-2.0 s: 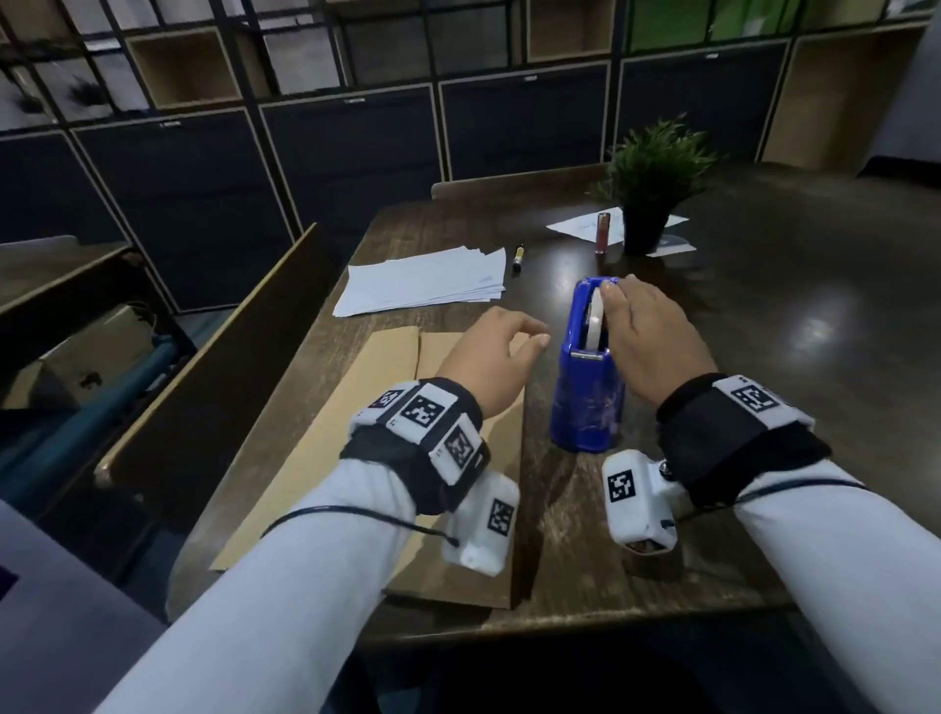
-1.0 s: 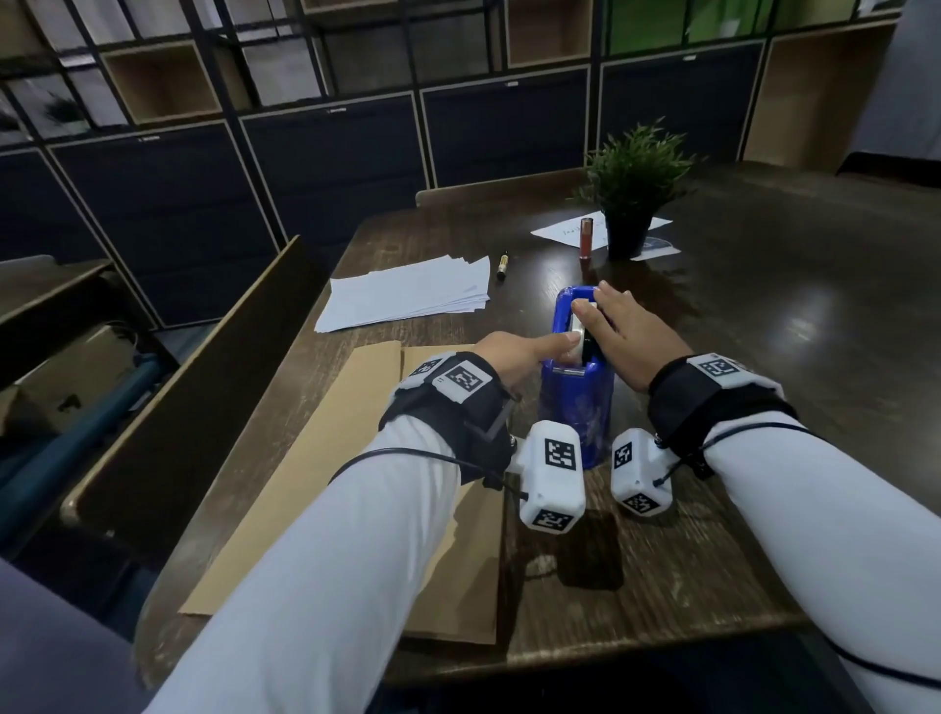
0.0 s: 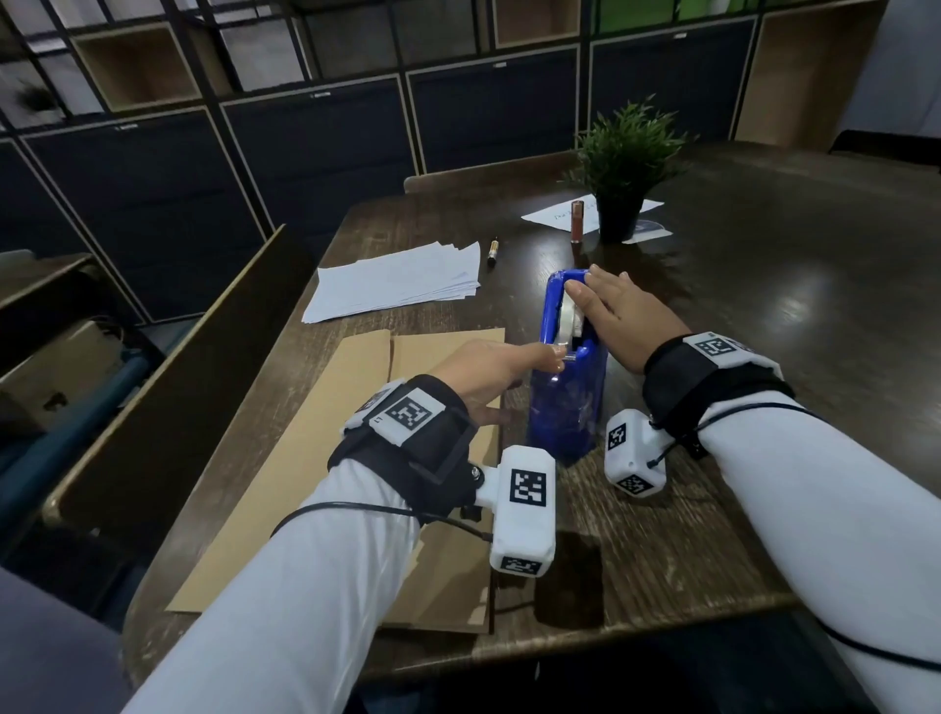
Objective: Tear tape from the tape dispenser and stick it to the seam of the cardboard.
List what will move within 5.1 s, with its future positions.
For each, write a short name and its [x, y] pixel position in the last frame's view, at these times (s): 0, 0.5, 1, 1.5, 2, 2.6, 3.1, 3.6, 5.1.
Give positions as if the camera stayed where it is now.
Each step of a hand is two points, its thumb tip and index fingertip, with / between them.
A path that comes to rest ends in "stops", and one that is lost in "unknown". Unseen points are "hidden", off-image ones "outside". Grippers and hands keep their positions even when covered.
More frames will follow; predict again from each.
piece of clear tape: [562, 350] [559, 367] [530, 363] [390, 334] [356, 348] [375, 384] [334, 471] [325, 508] [328, 519]
left hand: [565, 357]/[547, 363] [559, 372]/[551, 394] [533, 366]/[533, 390] [366, 329]/[399, 359] [342, 354]/[372, 372] [300, 452]/[323, 453] [291, 513]/[325, 489] [300, 521]/[324, 494] [328, 532]/[332, 444]
right hand: [571, 285]/[582, 273] [569, 288]/[582, 273] [568, 284]/[582, 273] [420, 322]/[420, 326] [360, 336]/[368, 346] [373, 366]/[391, 382] [346, 442]/[353, 450] [337, 487]/[337, 496] [330, 492]/[331, 504]

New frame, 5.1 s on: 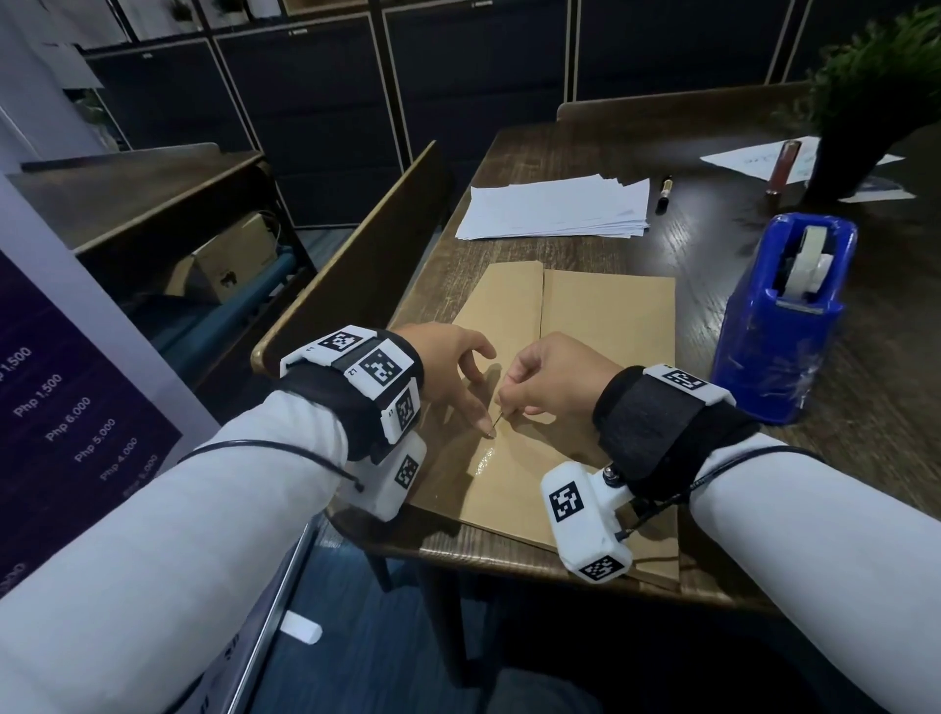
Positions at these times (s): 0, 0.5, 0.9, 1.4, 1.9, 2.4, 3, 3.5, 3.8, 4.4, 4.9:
brown paper envelope: [547, 405] [547, 405] [547, 405] [547, 405] [547, 405] [547, 405] [547, 405] [547, 405] [547, 405] [548, 397] [573, 380]
left hand: [495, 434]/[497, 355] [498, 437]/[502, 356] [495, 437]/[499, 358] [494, 438]/[499, 361] [481, 443]/[496, 368] [482, 444]/[496, 371] [479, 442]/[497, 371] [478, 438]/[493, 378] [477, 441]/[492, 382] [470, 389]/[492, 352] [748, 269]/[726, 283]
right hand: [499, 399]/[501, 409] [500, 399]/[503, 403] [497, 401]/[509, 399] [499, 402]/[512, 397] [485, 405]/[521, 383] [489, 420]/[521, 384] [491, 417]/[521, 391] [485, 426]/[526, 396] [502, 405]/[526, 388] [644, 268]/[641, 271] [802, 217]/[819, 220]

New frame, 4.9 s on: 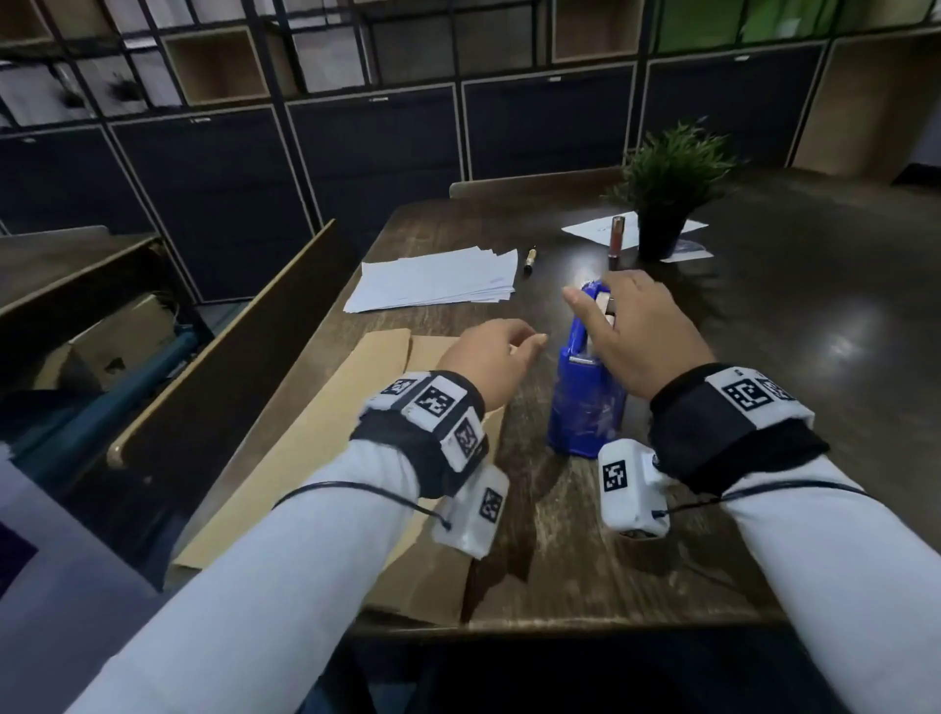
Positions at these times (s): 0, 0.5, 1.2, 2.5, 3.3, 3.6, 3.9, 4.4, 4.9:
brown paper envelope: [368, 456] [368, 456] [368, 456] [368, 456] [368, 456] [368, 456] [368, 456] [377, 462] [373, 476]
piece of clear tape: hidden hidden [586, 353] [560, 367] [415, 336] [401, 341] [394, 339] [398, 389] [363, 444]
left hand: [545, 333]/[539, 344] [585, 325]/[574, 367] [582, 346]/[586, 361] [558, 381]/[539, 404] [414, 344]/[419, 365] [401, 353]/[411, 360] [356, 380]/[385, 343] [312, 449]/[358, 460] [319, 475]/[352, 461]
right hand: [569, 293]/[597, 291] [582, 279]/[611, 329] [588, 270]/[611, 328] [588, 269]/[615, 332] [415, 331]/[417, 336] [405, 329]/[407, 339] [400, 329]/[400, 338] [396, 383]/[405, 392] [367, 436]/[376, 442]

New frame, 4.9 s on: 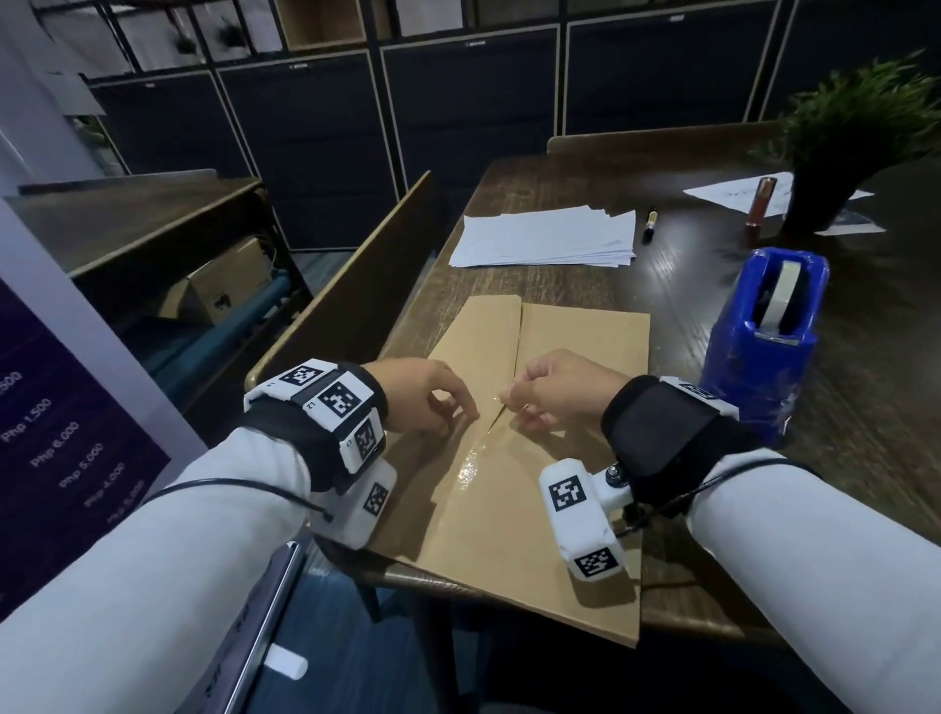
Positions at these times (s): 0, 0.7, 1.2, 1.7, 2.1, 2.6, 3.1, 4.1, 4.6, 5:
piece of clear tape: [497, 403] [486, 421] stops
left hand: [448, 429]/[478, 419] [462, 433]/[479, 421] [468, 432]/[478, 421] [479, 440]/[472, 420] [490, 442]/[470, 411] [488, 443]/[475, 406] [485, 445]/[474, 407] [486, 442]/[475, 405] [475, 445]/[475, 407] [473, 446]/[474, 405]
right hand: [499, 395]/[512, 403] [494, 412]/[501, 419] [491, 410]/[499, 416] [494, 412]/[494, 417] [493, 410]/[495, 419] [488, 410]/[498, 418] [489, 415]/[502, 418] [496, 419]/[525, 394] [463, 434]/[525, 417] [463, 429]/[522, 399]

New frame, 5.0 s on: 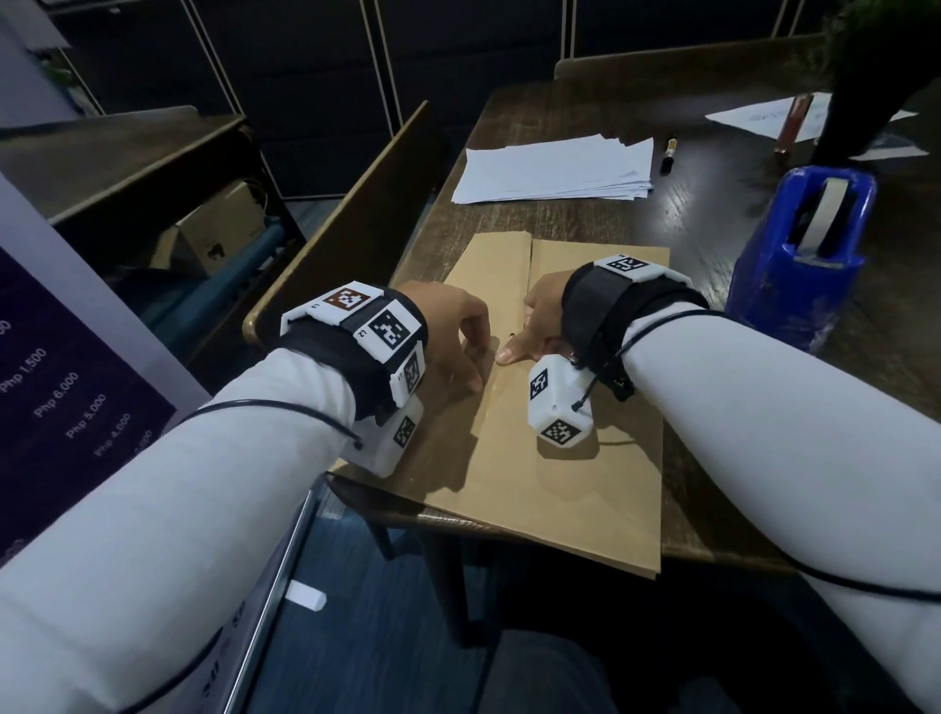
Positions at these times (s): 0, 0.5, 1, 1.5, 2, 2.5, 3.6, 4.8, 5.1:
brown paper envelope: [525, 377] [525, 377] [525, 377] [525, 377] [528, 380] [528, 375] [584, 381] stops
left hand: [484, 388]/[484, 346] [485, 388]/[489, 341] [481, 388]/[487, 341] [482, 389]/[488, 342] [479, 385]/[490, 337] [481, 387]/[488, 339] [613, 235]/[604, 238] [821, 221]/[786, 263] [831, 224]/[809, 254]
right hand: [473, 370]/[533, 340] [481, 376]/[539, 349] [502, 346]/[542, 346] [488, 351]/[544, 343] [530, 382]/[486, 374] [553, 372]/[540, 336] [657, 204]/[676, 177] [785, 169]/[831, 179] [790, 157]/[825, 181]

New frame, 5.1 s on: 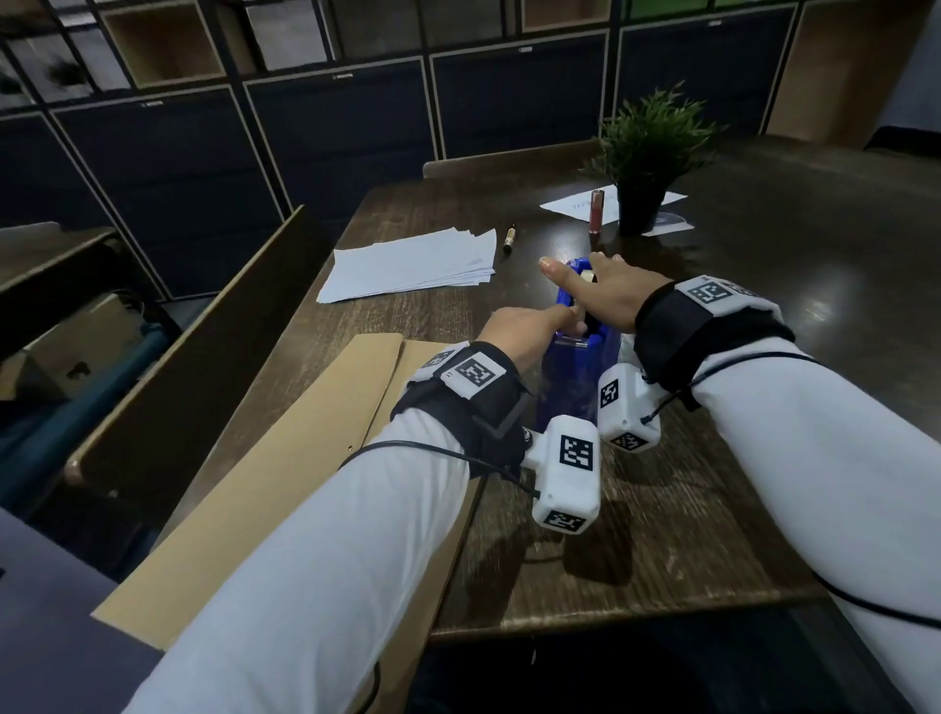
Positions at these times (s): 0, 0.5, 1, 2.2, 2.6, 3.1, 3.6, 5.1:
brown paper envelope: [331, 486] [331, 486] [331, 486] [331, 486] [331, 486] [331, 486] [331, 486] [339, 516]
piece of clear tape: hidden [563, 343] [573, 357] [481, 346] [401, 334] [363, 352] [324, 356] [341, 461]
left hand: [574, 311]/[574, 333] [554, 335]/[565, 359] [574, 356]/[581, 368] [455, 312]/[488, 368] [346, 296]/[410, 353] [308, 312]/[373, 374] [288, 323]/[344, 359] [309, 468]/[335, 462]
right hand: [541, 262]/[591, 269] [544, 256]/[595, 266] [542, 259]/[594, 267] [512, 277]/[545, 233] [424, 319]/[419, 328] [363, 333]/[364, 348] [311, 356]/[325, 361] [346, 450]/[349, 444]

